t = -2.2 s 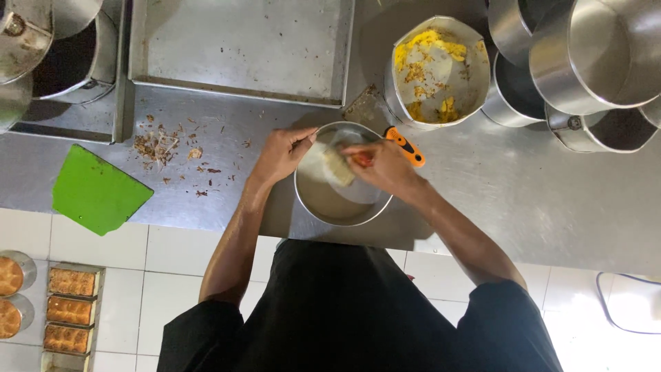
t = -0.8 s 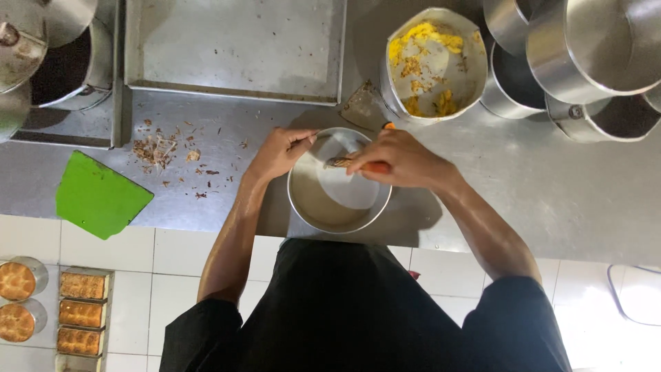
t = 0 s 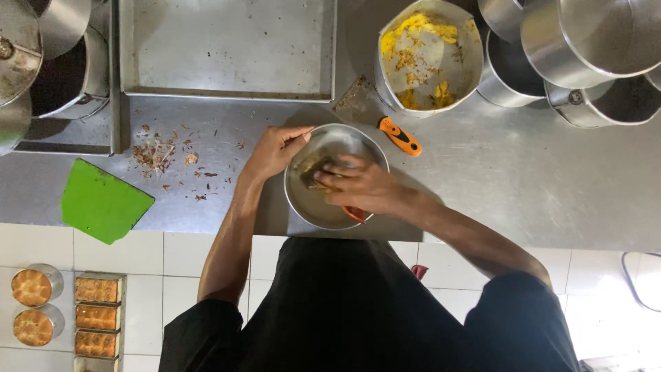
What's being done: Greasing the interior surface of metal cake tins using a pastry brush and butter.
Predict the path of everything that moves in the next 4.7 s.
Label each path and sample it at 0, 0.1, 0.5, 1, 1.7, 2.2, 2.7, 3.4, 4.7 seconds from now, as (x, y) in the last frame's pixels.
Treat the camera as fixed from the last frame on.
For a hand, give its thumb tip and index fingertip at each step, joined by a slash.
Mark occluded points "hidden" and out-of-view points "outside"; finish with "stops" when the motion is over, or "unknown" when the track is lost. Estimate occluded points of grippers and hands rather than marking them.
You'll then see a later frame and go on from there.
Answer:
round metal cake tin: (337, 177) (337, 178) (335, 176) (335, 181) (324, 129) (329, 128) (334, 128) (343, 120) (323, 117)
pastry brush with red-tipped wooden handle: (335, 192) (328, 192) (347, 191) (365, 190) (357, 152) (332, 148) (349, 150) (357, 152) (335, 104)
left hand: (308, 139)/(314, 128) (309, 138)/(314, 127) (308, 138)/(313, 128) (304, 150)/(292, 148) (284, 148)/(268, 114) (297, 159)/(270, 120) (303, 150)/(277, 112) (320, 145)/(293, 103) (288, 138)/(268, 105)
right hand: (346, 198)/(330, 201) (340, 201)/(329, 202) (358, 205)/(338, 207) (371, 209)/(355, 201) (355, 157)/(349, 148) (333, 142)/(328, 138) (353, 156)/(340, 151) (358, 177)/(362, 167) (344, 97)/(339, 88)

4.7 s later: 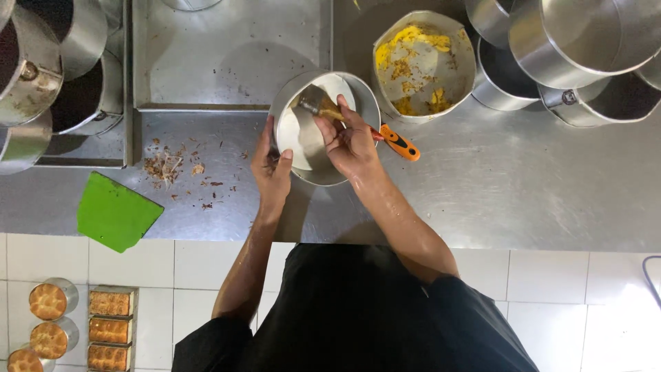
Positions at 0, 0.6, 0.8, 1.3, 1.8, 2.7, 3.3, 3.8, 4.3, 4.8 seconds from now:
round metal cake tin: (324, 127) (329, 124) (329, 124) (339, 131) (328, 134) (326, 136) (308, 134) (321, 141) (321, 140) (326, 136)
pastry brush with red-tipped wooden handle: (336, 115) (349, 103) (351, 107) (352, 121) (347, 124) (348, 124) (372, 149) (341, 181) (338, 186) (340, 197)
left hand: (291, 149)/(271, 119) (293, 156)/(270, 128) (293, 153)/(272, 128) (296, 152)/(286, 130) (285, 150)/(283, 127) (290, 174)/(265, 151) (278, 140)/(257, 110) (307, 151)/(286, 109) stops
right hand: (344, 108)/(339, 100) (369, 107)/(362, 100) (373, 116)/(368, 106) (362, 126)/(358, 118) (351, 128)/(346, 124) (360, 126)/(354, 122) (381, 165)/(370, 161) (351, 193)/(342, 187) (345, 198)/(333, 199) (355, 203)/(340, 209)

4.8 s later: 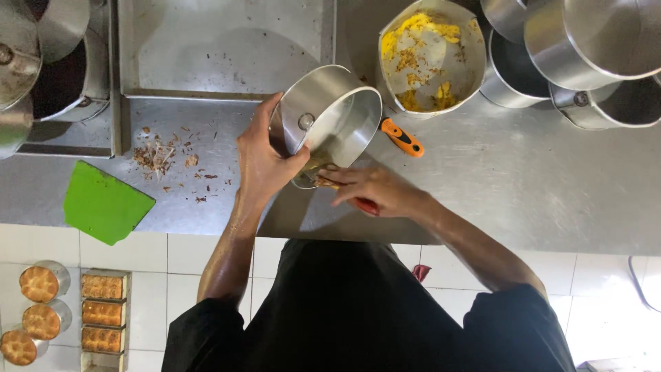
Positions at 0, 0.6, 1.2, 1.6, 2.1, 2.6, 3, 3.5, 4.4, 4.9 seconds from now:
round metal cake tin: (325, 124) (353, 131) (358, 132) (356, 129) (353, 127) (334, 134) (327, 135) (323, 123) (302, 110) (305, 104)
pastry brush with red-tipped wooden handle: (339, 187) (375, 171) (382, 174) (349, 193) (352, 194) (332, 157) (315, 162) (337, 130) (423, 83) (420, 97)
left hand: (305, 141)/(280, 93) (335, 152)/(336, 96) (342, 148)/(341, 92) (343, 146)/(336, 92) (341, 144)/(326, 92) (287, 149)/(275, 107) (273, 157)/(266, 118) (274, 155)/(260, 114) (240, 131)/(254, 114) (249, 130)/(271, 117)
right hand: (354, 194)/(338, 200) (378, 178)/(375, 173) (381, 196)/(370, 196) (362, 205)/(350, 206) (354, 204)/(345, 205) (337, 179)/(329, 176) (312, 169)/(305, 166) (354, 134)/(350, 128) (429, 94)/(415, 85) (446, 107)/(421, 88)

